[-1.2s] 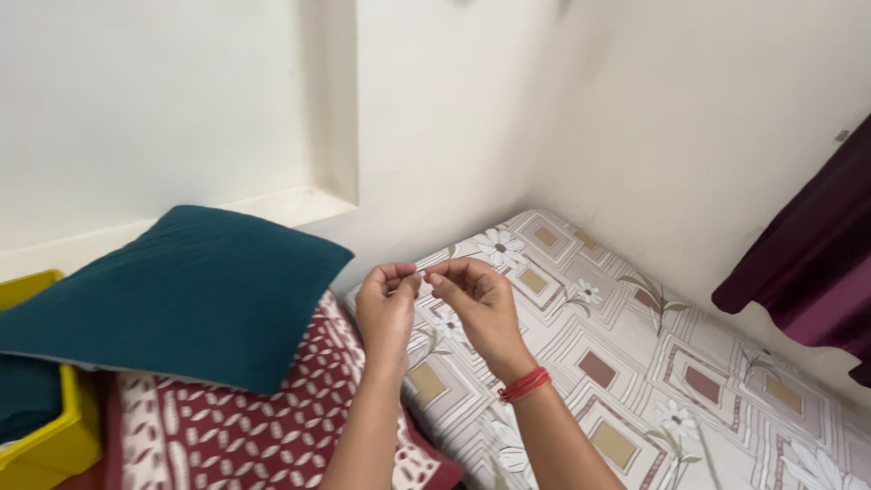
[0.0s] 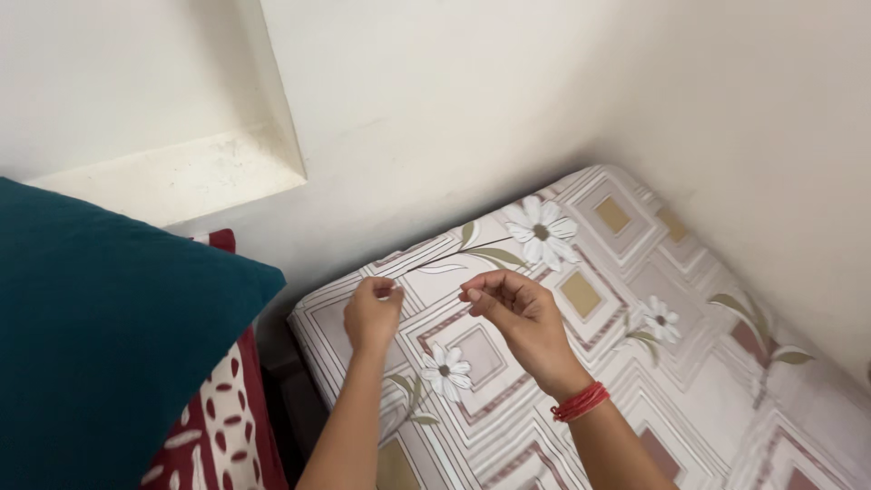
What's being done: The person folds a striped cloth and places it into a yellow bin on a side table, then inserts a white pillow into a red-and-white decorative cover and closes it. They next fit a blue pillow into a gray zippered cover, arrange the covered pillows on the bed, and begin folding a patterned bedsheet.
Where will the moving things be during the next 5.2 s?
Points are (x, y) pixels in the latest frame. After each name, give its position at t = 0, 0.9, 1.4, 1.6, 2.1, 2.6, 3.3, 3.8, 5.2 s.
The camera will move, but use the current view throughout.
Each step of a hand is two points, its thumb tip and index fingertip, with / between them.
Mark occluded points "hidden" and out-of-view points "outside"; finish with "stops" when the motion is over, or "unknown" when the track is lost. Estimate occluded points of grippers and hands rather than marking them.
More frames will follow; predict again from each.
floral patterned bedsheet: (612, 347) (612, 379) (633, 395) (676, 419) outside (699, 483) outside outside outside
left hand: (399, 287)/(390, 285) (356, 309)/(349, 312) (384, 311)/(385, 305) (520, 370)/(520, 372) outside outside outside unknown
right hand: (476, 296)/(466, 290) (432, 313)/(425, 312) (486, 335)/(475, 328) (541, 371)/(527, 360) outside/(725, 446) outside unknown

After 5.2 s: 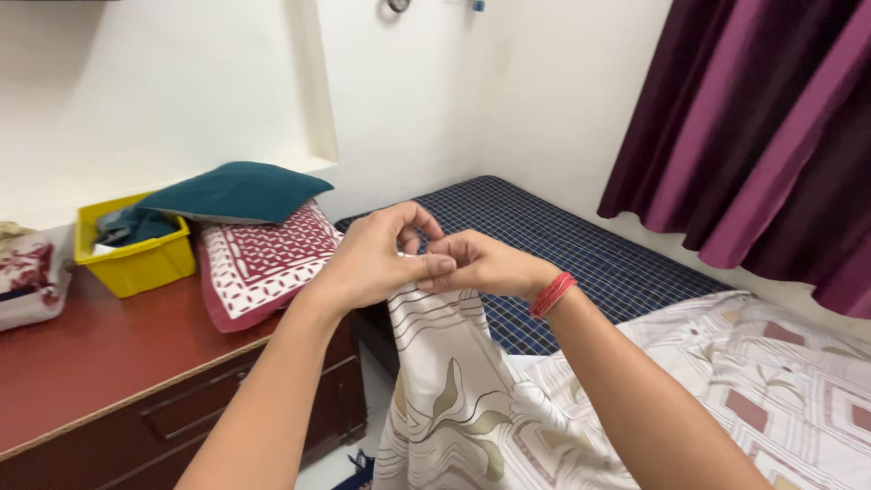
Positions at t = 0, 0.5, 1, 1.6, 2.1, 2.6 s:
floral patterned bedsheet: (558, 408) (432, 367) (460, 368) (535, 403) (543, 396) (544, 360)
left hand: (450, 264)/(427, 241) (157, 237)/(140, 243) (268, 240)/(274, 245) (415, 239)/(412, 222) (456, 229)/(457, 232) (377, 172)/(395, 192)
right hand: (431, 283)/(429, 285) (484, 312)/(500, 268) (486, 191)/(476, 179) (430, 279)/(431, 261) (458, 235)/(453, 233) (502, 252)/(512, 247)

